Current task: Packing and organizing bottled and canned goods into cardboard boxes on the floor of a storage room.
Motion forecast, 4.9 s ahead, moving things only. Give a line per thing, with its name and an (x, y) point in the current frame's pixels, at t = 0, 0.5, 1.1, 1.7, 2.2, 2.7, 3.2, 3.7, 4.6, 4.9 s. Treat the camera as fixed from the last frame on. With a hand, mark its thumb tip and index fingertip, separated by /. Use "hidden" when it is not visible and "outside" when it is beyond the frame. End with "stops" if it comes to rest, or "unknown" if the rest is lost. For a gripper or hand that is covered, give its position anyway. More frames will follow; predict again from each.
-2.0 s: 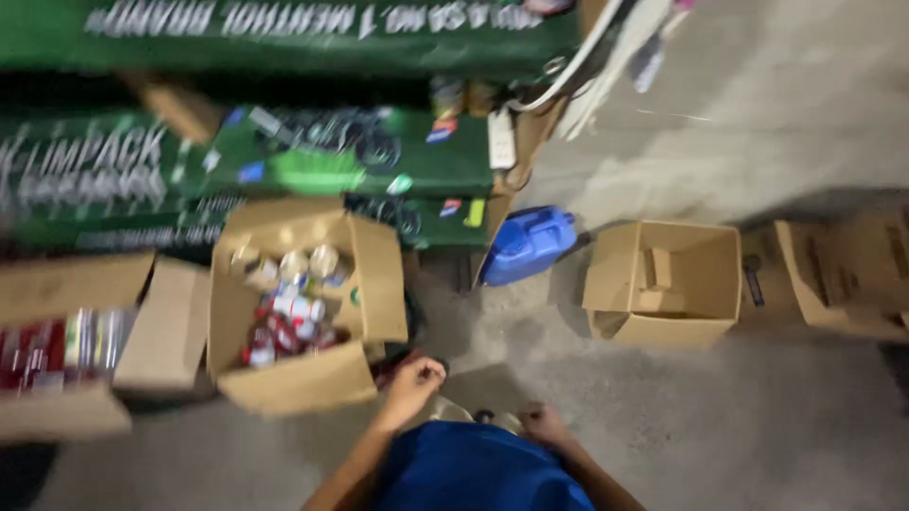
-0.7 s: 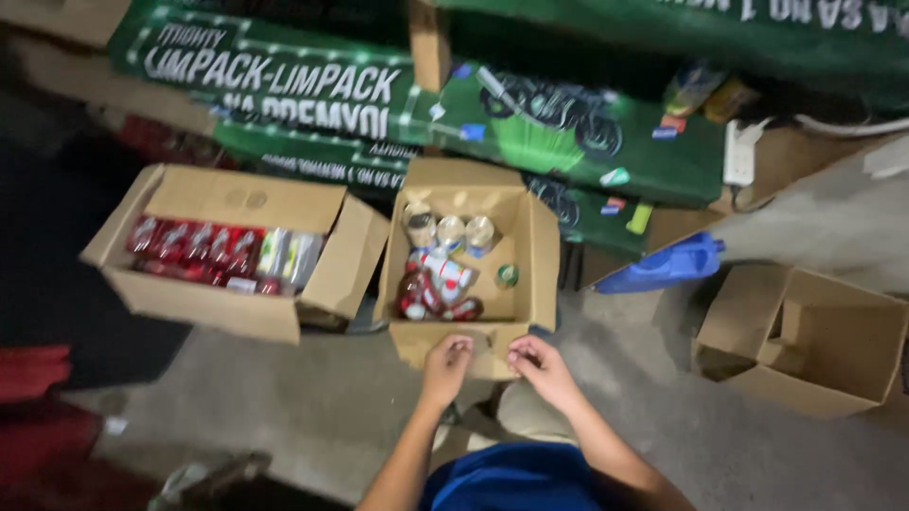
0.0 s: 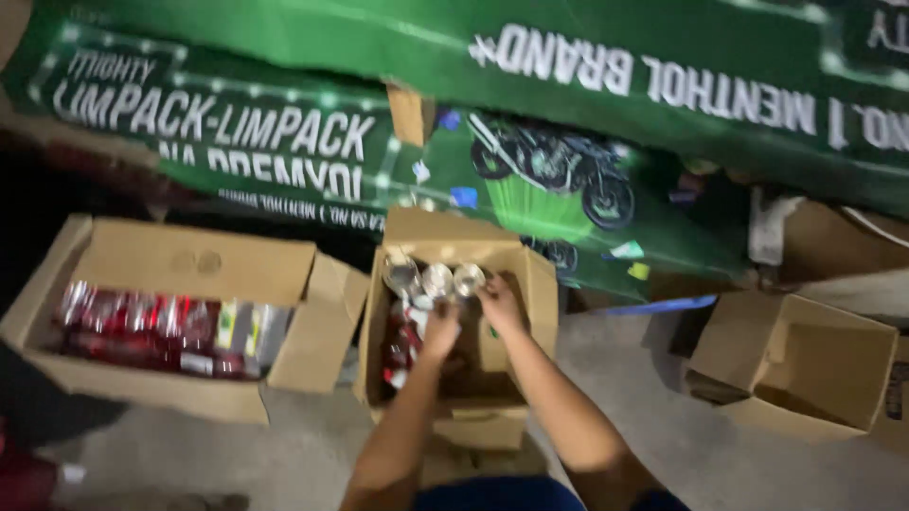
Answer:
blue-labeled tin can: (469, 280) (467, 292) (454, 306) (433, 335) (610, 311) (695, 215) (702, 192) hidden hidden hidden
left hand: (455, 303)/(457, 301) (457, 304)/(463, 304) (454, 317)/(460, 311) (423, 324)/(433, 304) (571, 300)/(579, 277) (649, 199)/(643, 190) (662, 199)/(654, 174) (654, 161)/(646, 148) (659, 148)/(651, 130) (652, 151)/(647, 133)
right hand: (475, 286)/(482, 279) (469, 287)/(479, 282) (461, 304)/(471, 296) (421, 378)/(443, 355) (600, 342)/(641, 302) (671, 234)/(705, 205) (680, 212)/(707, 194) (680, 164)/(690, 163) (660, 173)/(668, 166) (674, 175)/(680, 167)

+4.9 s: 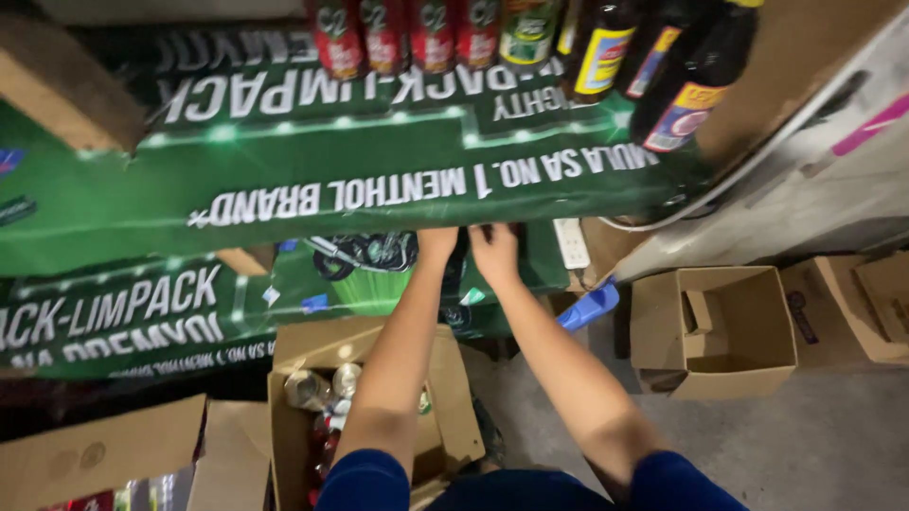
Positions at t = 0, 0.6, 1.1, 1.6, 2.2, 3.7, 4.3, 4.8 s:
blue and green labeled tin can: (347, 380) (347, 380) (355, 360) (350, 363) (378, 477) (413, 332) (436, 251) (429, 238)
left hand: (457, 207)/(449, 195) (390, 428)/(386, 422) (350, 433)/(348, 424) (324, 429)/(322, 419) (367, 472)/(382, 440) (405, 340)/(405, 309) (418, 269)/(408, 249) (426, 260)/(411, 235)
right hand: (473, 222)/(478, 214) (405, 404)/(404, 389) (355, 384)/(377, 345) (348, 376)/(371, 355) (370, 503)/(399, 444) (431, 342)/(443, 311) (457, 273)/(468, 248) (442, 264)/(449, 241)

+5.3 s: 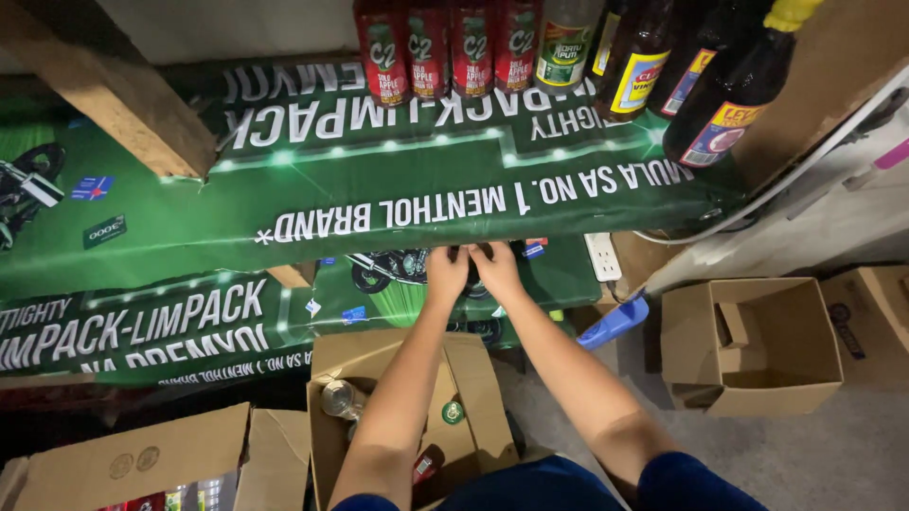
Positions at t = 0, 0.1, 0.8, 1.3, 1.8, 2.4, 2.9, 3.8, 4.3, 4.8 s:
yellow, red and white relish can: (341, 400) (341, 400) (341, 400) (341, 400) (355, 382) (354, 392) outside outside (449, 491) (410, 462)
left hand: (465, 244)/(460, 239) (463, 241)/(459, 234) (452, 244)/(449, 236) (422, 450)/(418, 437) (381, 486)/(380, 477) (334, 498)/(334, 483) outside/(418, 481) (432, 482)/(499, 454) (447, 464)/(444, 447) (387, 428)/(406, 422)
right hand: (472, 245)/(473, 236) (471, 242)/(473, 233) (478, 249)/(476, 245) (462, 391)/(462, 396) (362, 407)/(373, 375) (341, 411)/(367, 374) outside/(434, 489) outside/(543, 504) (466, 470)/(451, 460) (429, 472)/(433, 440)

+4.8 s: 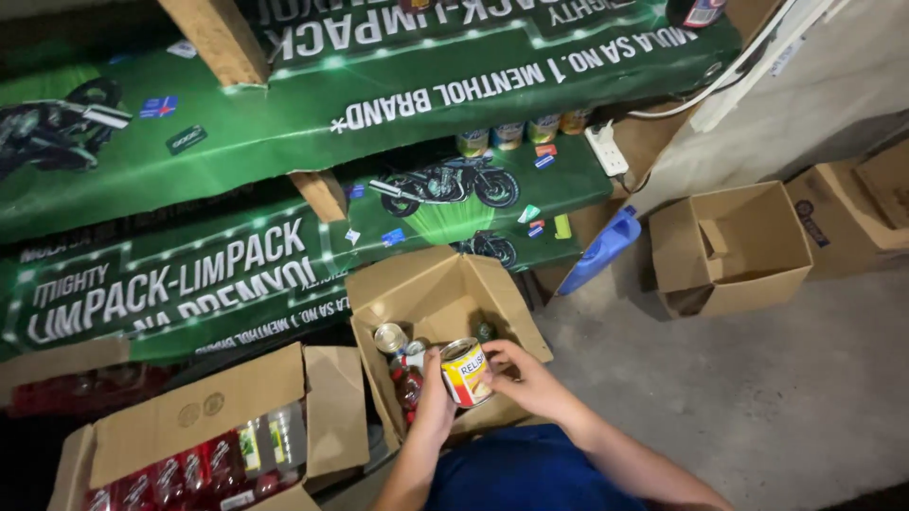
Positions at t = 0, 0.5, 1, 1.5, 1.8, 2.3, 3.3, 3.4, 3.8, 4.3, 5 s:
yellow, red and white relish can: (466, 372) (471, 336) (443, 203) (433, 209) (437, 205) (437, 205) (437, 205) (437, 205) (437, 205) (437, 197) hidden
left hand: (435, 352)/(448, 349) (481, 346)/(462, 322) (459, 219)/(426, 190) (445, 233)/(406, 201) (450, 220)/(415, 196) (436, 258)/(426, 275) (492, 367)/(486, 359) (492, 361)/(484, 348) (456, 296)/(446, 279) (434, 227)/(424, 206) (438, 172)/(435, 163)
right hand: (485, 377)/(483, 350) (498, 346)/(490, 326) (530, 322)/(522, 303) (530, 321)/(520, 306) (524, 325)/(515, 310) (542, 314)/(538, 327) (491, 367)/(496, 368) (494, 365)/(504, 372) (500, 342)/(496, 328) (447, 215)/(448, 203) (456, 172)/(449, 181)

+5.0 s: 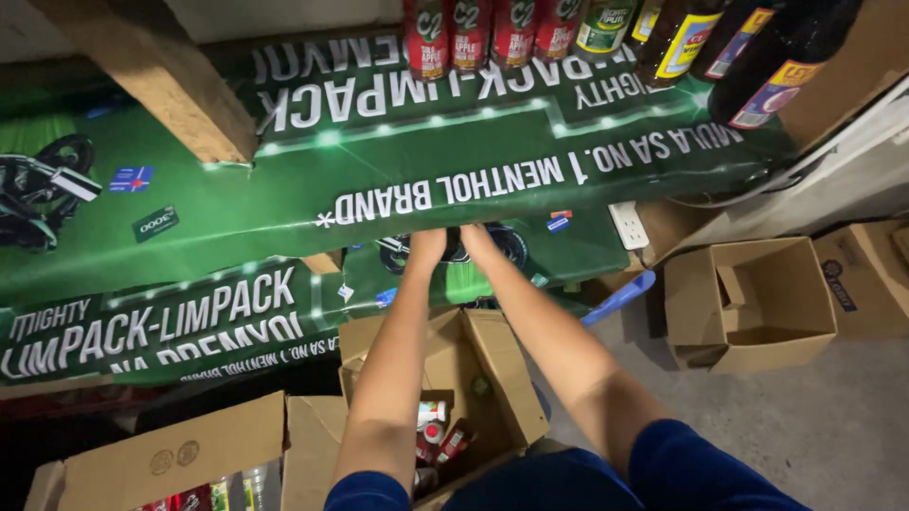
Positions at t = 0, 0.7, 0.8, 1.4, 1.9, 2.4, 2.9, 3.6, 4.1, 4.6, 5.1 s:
tall blue can with yellow band: (375, 390) (375, 390) (375, 390) (382, 372) (411, 382) (524, 473) (576, 504) outside outside outside (482, 389)
left hand: (439, 212)/(438, 200) (436, 455)/(421, 456) (431, 486)/(419, 488) outside (394, 496)/(390, 473) (520, 496)/(505, 439) outside/(558, 462) outside/(568, 469) outside/(579, 475) outside/(485, 471) (490, 414)/(465, 353)
right hand: (460, 209)/(452, 215) (466, 405)/(474, 409) (459, 410)/(463, 409) (380, 383)/(367, 368) (403, 401)/(404, 365) (507, 506)/(529, 446) outside/(579, 476) outside/(579, 490) outside/(570, 461) outside/(478, 481) (474, 421)/(482, 354)

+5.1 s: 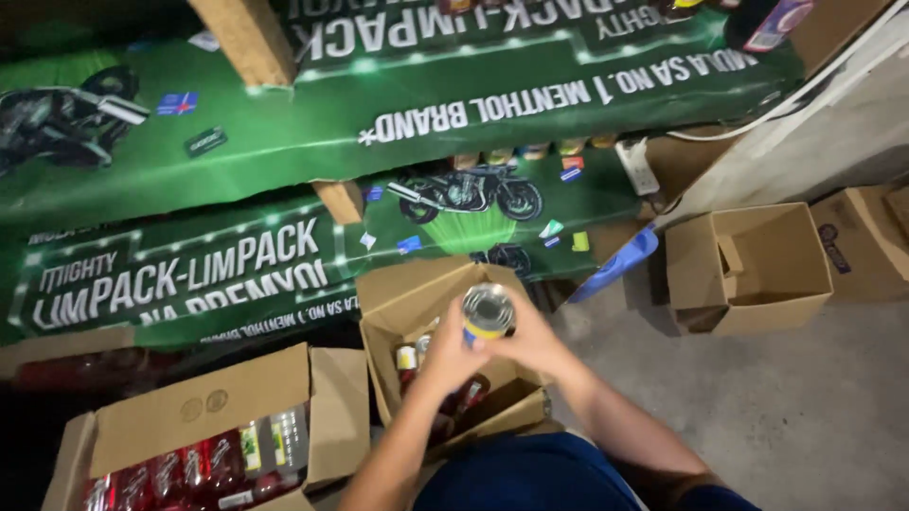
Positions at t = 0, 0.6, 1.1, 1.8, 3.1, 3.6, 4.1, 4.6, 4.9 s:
tall blue can with yellow band: (486, 315) (580, 258) (471, 190) hidden hidden (467, 160) stops
small white and yellow can: (426, 341) (426, 341) (426, 341) (426, 341) (426, 341) (426, 341) (430, 337) (433, 334) (505, 411)
left hand: (493, 342)/(470, 288) (472, 158)/(462, 142) (411, 177)/(403, 162) (412, 172)/(401, 156) (465, 360)/(455, 341) (455, 437)/(448, 418) outside (409, 481)/(414, 475) (474, 431)/(468, 409)
right hand: (478, 344)/(485, 287) (564, 279)/(575, 244) (461, 193)/(479, 162) (446, 163)/(451, 149) (555, 395)/(567, 398) (485, 394)/(495, 391) (434, 371)/(425, 344) (426, 348)/(430, 326) (496, 392)/(501, 415)

